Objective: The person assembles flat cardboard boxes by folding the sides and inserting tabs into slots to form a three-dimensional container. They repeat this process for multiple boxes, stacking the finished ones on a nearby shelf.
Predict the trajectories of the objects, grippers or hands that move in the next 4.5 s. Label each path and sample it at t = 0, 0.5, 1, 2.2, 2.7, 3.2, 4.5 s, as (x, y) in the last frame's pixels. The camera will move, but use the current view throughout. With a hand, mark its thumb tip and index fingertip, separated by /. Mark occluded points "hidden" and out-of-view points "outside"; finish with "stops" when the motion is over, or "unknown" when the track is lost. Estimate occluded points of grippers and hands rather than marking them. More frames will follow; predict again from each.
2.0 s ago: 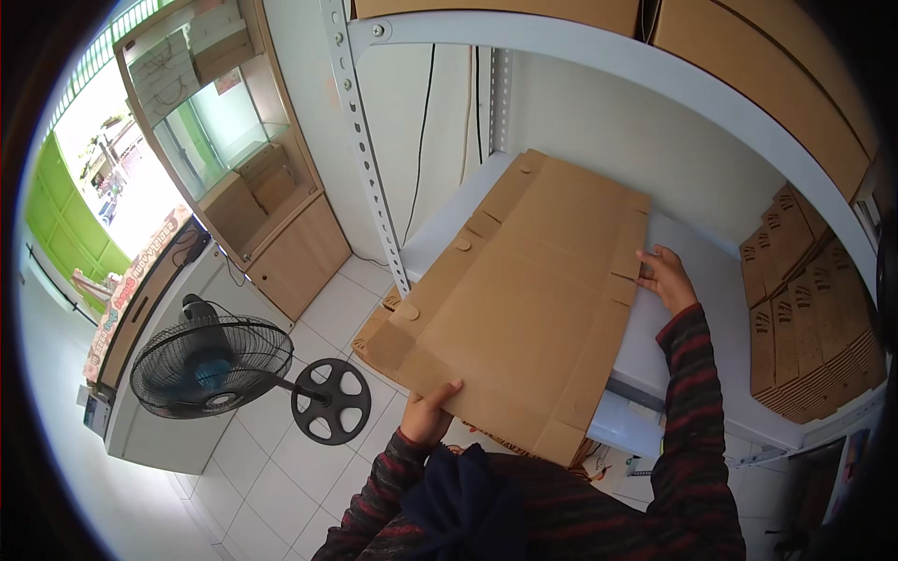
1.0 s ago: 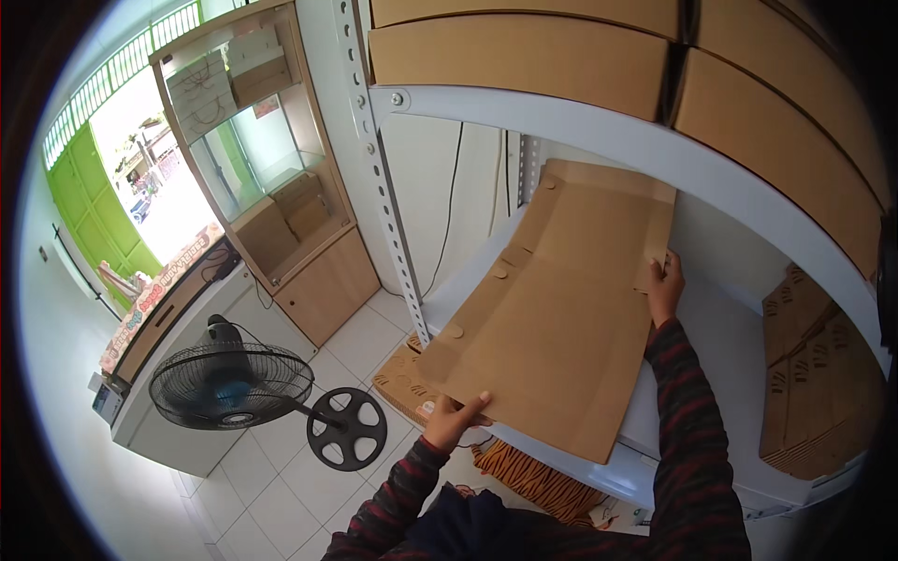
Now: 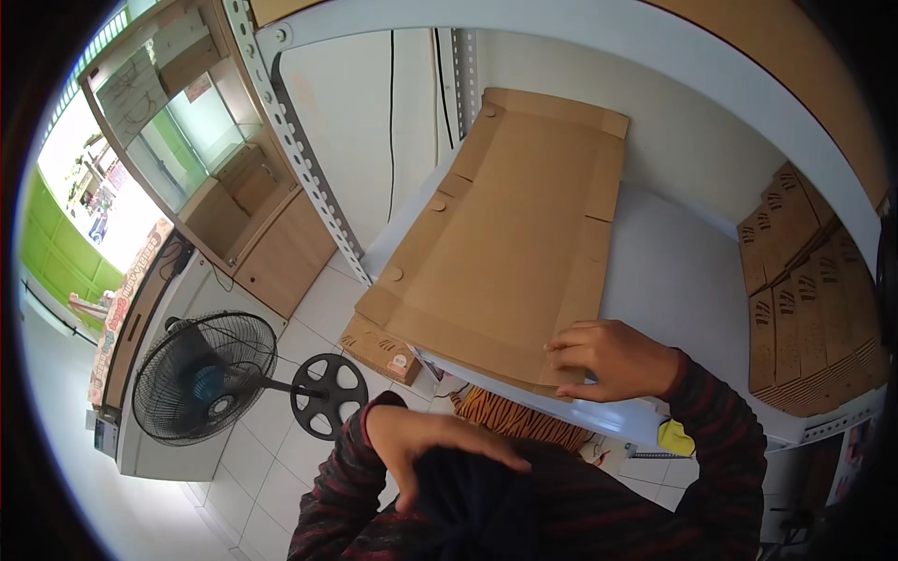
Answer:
brown cardboard box blank: (516, 245) (513, 250) (520, 250) (539, 204) (517, 259) (541, 240) (516, 245)
left hand: (479, 490)/(507, 470) (538, 466)/(556, 456) (512, 383)/(520, 369) (409, 341)/(394, 312) (400, 350)/(404, 317) (403, 341)/(342, 310) (395, 311)/(374, 277)
right hand: (563, 395)/(567, 368) (570, 355)/(566, 349) (544, 347)/(535, 327) (603, 320)/(588, 300) (548, 376)/(540, 365) (573, 330)/(595, 319) (556, 354)/(543, 335)

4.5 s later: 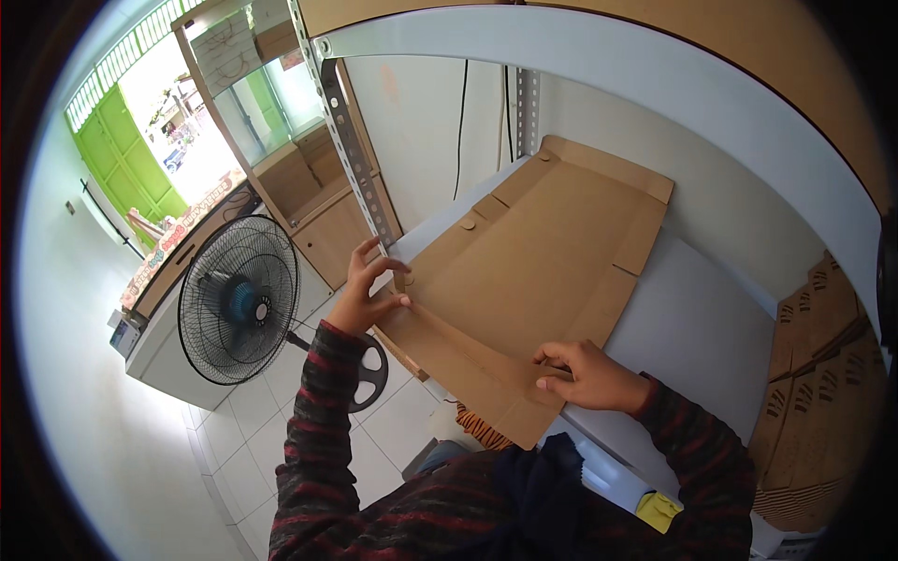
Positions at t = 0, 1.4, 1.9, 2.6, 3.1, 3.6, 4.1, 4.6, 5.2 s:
brown cardboard box blank: (533, 266) (535, 266) (534, 271) (520, 273) (516, 275) (529, 275) (561, 270) (583, 298) (646, 274)
left hand: (408, 299)/(397, 264) (524, 343)/(512, 290) (506, 366)/(498, 363) (468, 356)/(462, 371) (436, 372)/(384, 356) (429, 370)/(402, 346) (436, 369)/(399, 330) (478, 430)/(460, 363) (501, 416)/(512, 334)
right hand: (541, 381)/(535, 360) (538, 376)/(552, 351) (589, 345)/(589, 299) (642, 229)/(647, 215) (642, 225)/(644, 194) (678, 222)/(680, 188) (759, 230)/(764, 196) (743, 320)/(770, 295) (798, 288)/(779, 253)

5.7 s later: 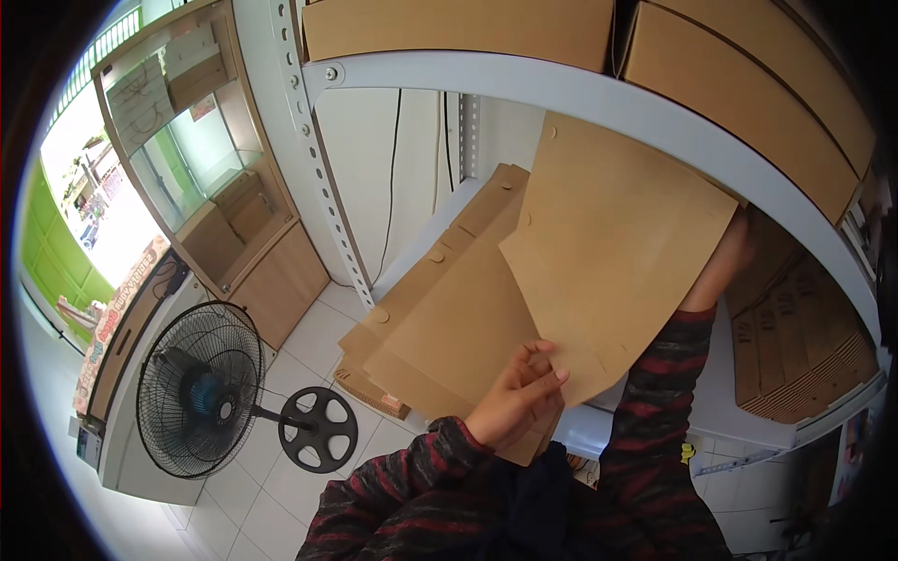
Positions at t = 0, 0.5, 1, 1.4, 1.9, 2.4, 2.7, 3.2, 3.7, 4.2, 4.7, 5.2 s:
brown cardboard box blank: (617, 252) (575, 256) (558, 287) (551, 284) (544, 295) (548, 300) (551, 294) (547, 307) (546, 309) (544, 309) (528, 313) (525, 311)
left hand: (553, 367)/(554, 344) (424, 326)/(422, 307) (434, 357)/(436, 326) (437, 337)/(427, 335) (475, 373)/(486, 348) (489, 372)/(492, 352) (483, 371)/(488, 353) (462, 386)/(471, 383) (464, 393)/(473, 387) (463, 397)/(473, 384) (407, 392)/(407, 372) (422, 373)/(414, 366)
right hand: (737, 190)/(725, 176) (671, 323)/(694, 297) (559, 376)/(562, 336) (559, 349)/(558, 340) (551, 339)/(556, 329) (541, 383)/(550, 355) (600, 384)/(608, 343) (610, 339)/(618, 329) (599, 343)/(620, 305) (602, 337)/(630, 301) (494, 407)/(495, 383) (502, 390)/(497, 385)

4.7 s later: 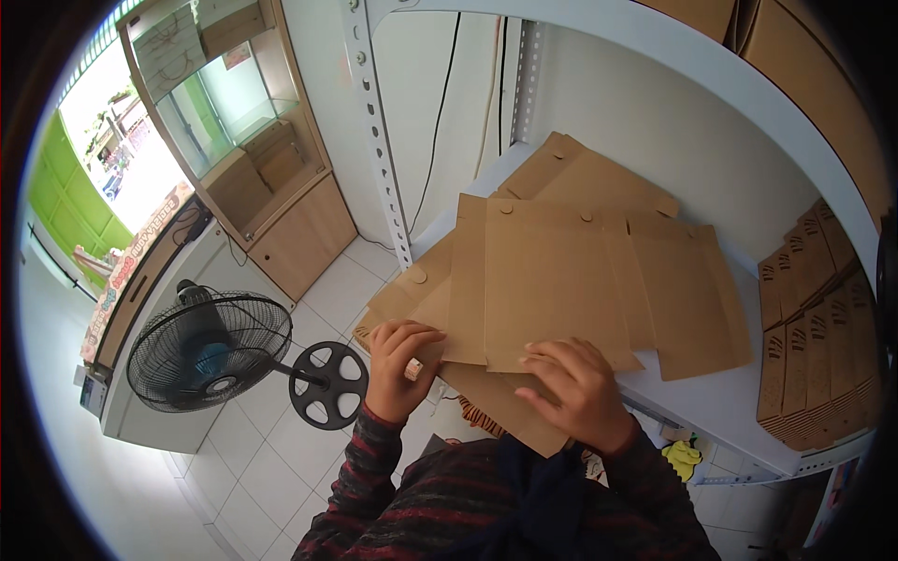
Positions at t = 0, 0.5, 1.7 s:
left hand: (436, 360)/(440, 339) (458, 343)/(451, 334) (490, 369)/(500, 355)
right hand: (531, 388)/(537, 362) (542, 371)/(539, 364) (534, 374)/(544, 379)

